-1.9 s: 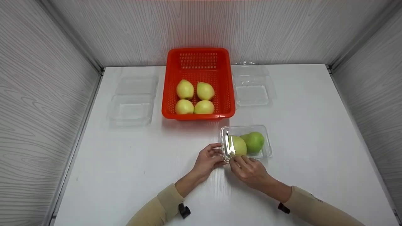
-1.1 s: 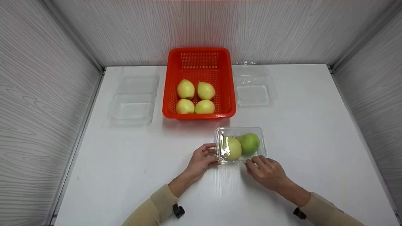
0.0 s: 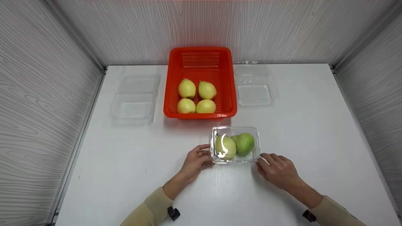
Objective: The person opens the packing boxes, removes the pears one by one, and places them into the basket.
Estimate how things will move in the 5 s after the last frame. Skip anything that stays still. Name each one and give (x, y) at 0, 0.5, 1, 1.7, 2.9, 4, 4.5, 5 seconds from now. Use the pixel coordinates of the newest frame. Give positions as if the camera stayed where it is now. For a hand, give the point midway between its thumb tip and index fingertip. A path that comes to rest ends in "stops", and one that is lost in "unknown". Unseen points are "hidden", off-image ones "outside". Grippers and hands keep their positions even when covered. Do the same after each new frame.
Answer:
left hand: (210, 149) (215, 159) (228, 161) (243, 161) (249, 160) (246, 159) stops

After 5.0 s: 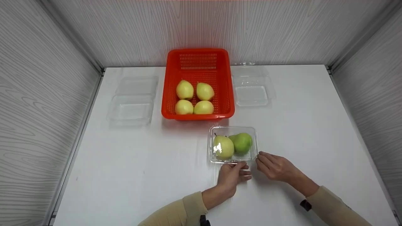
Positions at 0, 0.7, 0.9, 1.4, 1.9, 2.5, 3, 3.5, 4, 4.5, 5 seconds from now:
left hand: (243, 160) (243, 161) (243, 161) (242, 161) (243, 162) (232, 160) (219, 158) (209, 151) (207, 139) (208, 138) (209, 141)
right hand: (254, 157) (253, 157) (253, 156) (253, 156) (261, 144) (260, 141) (261, 136) (260, 132) (260, 128) (260, 125) (261, 121)

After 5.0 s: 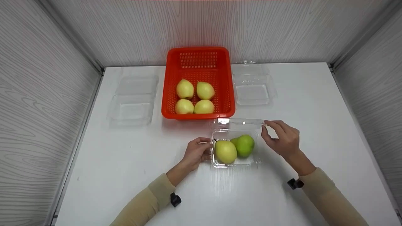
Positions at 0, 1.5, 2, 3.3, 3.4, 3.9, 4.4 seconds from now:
right hand: (262, 120) (260, 107) (260, 106) (259, 135) (258, 137) (256, 140) (256, 140)

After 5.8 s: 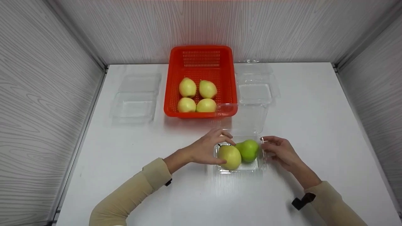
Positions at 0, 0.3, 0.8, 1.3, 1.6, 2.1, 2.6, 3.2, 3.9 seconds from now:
yellow pear: (229, 158) (229, 158) (230, 158) (231, 158) (231, 158) (231, 155) (233, 144) (224, 116) (199, 87)
left hand: (228, 150) (229, 157) (233, 159) (234, 159) (234, 160) (232, 157) (234, 145) (225, 116) (203, 87)

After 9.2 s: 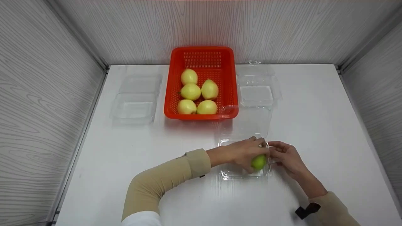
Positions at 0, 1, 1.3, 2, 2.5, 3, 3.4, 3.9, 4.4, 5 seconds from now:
clear plastic clamshell box: (244, 145) (244, 145) (245, 145) (245, 146) (244, 145) (245, 146) (245, 146) (242, 150) (242, 153) (242, 157)
green pear: (256, 159) (235, 91) (218, 85) (213, 91) (211, 90) (213, 94) stops
left hand: (258, 161) (238, 94) (222, 84) (216, 89) (213, 89) (214, 91) (211, 89) (210, 89) (211, 91) (210, 101)
right hand: (263, 144) (263, 145) (264, 145) (264, 145) (263, 145) (264, 145) (263, 145) (263, 147) (263, 152) (263, 159)

